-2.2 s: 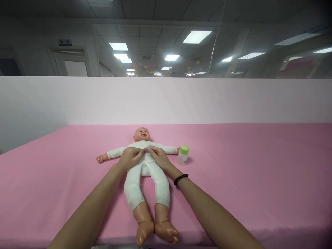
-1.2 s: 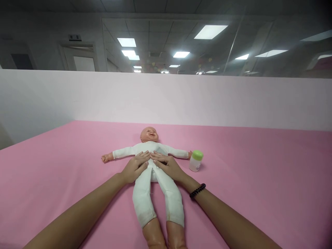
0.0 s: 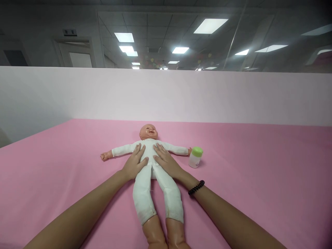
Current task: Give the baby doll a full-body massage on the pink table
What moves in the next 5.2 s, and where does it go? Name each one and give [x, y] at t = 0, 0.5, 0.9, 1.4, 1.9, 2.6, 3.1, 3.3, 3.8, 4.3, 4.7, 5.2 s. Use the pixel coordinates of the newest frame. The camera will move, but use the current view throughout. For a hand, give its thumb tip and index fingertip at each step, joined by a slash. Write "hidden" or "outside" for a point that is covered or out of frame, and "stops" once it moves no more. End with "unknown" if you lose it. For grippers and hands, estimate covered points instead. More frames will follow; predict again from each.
left hand: [148, 157]/[146, 146] [148, 158]/[153, 152] [148, 156]/[146, 146] [149, 158]/[155, 153] [150, 158]/[154, 149] [149, 156]/[150, 147] [148, 156]/[152, 151] [149, 158]/[155, 150] [144, 154]/[145, 148] [150, 158]/[151, 146] [146, 153]/[147, 150] [145, 153]/[146, 143]
right hand: [153, 156]/[153, 146] [157, 156]/[150, 151] [154, 155]/[156, 145] [155, 156]/[150, 150] [153, 156]/[151, 146] [153, 156]/[152, 146] [157, 155]/[153, 151] [154, 157]/[150, 147] [156, 154]/[158, 154] [154, 155]/[151, 146] [157, 152]/[155, 151] [158, 149]/[159, 142]

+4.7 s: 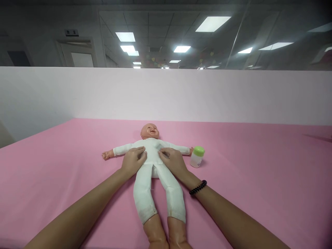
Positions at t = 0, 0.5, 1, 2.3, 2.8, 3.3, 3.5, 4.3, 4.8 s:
small clear bottle with green cap: [198, 157] [198, 157] [208, 156] [211, 158] stops
left hand: [147, 153]/[148, 150] [146, 153]/[147, 143] [119, 153]/[122, 145] [138, 151]/[143, 145] [124, 141]/[122, 137] [126, 142]/[124, 138] [139, 152]/[145, 147] [121, 140]/[119, 140] [139, 152]/[144, 146]
right hand: [159, 152]/[156, 151] [159, 149]/[160, 141] [178, 151]/[180, 145] [166, 150]/[162, 140] [185, 141]/[189, 135] [180, 142]/[188, 136] [166, 153]/[162, 144] [184, 143]/[186, 140] [166, 155]/[160, 147]

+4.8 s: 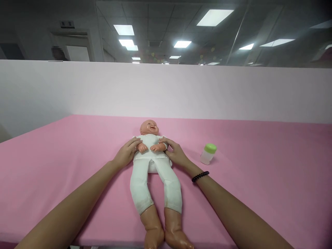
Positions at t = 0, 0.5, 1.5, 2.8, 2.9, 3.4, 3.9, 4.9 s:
left hand: [137, 148]/[142, 142] [120, 138]/[121, 138] unknown
right hand: [164, 151]/[158, 143] [182, 141]/[184, 139] [181, 140]/[183, 139] [179, 138]/[182, 137] [176, 138]/[180, 134] [170, 141]/[172, 136] [181, 137]/[187, 134] [184, 141]/[188, 140]

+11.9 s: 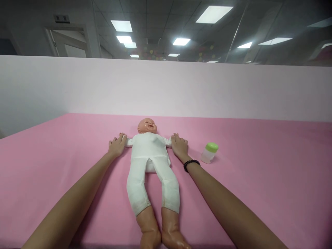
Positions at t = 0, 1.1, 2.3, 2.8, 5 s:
left hand: [126, 140]/[126, 139] [122, 132]/[120, 132] [119, 160]/[124, 163] [124, 160]/[126, 161] unknown

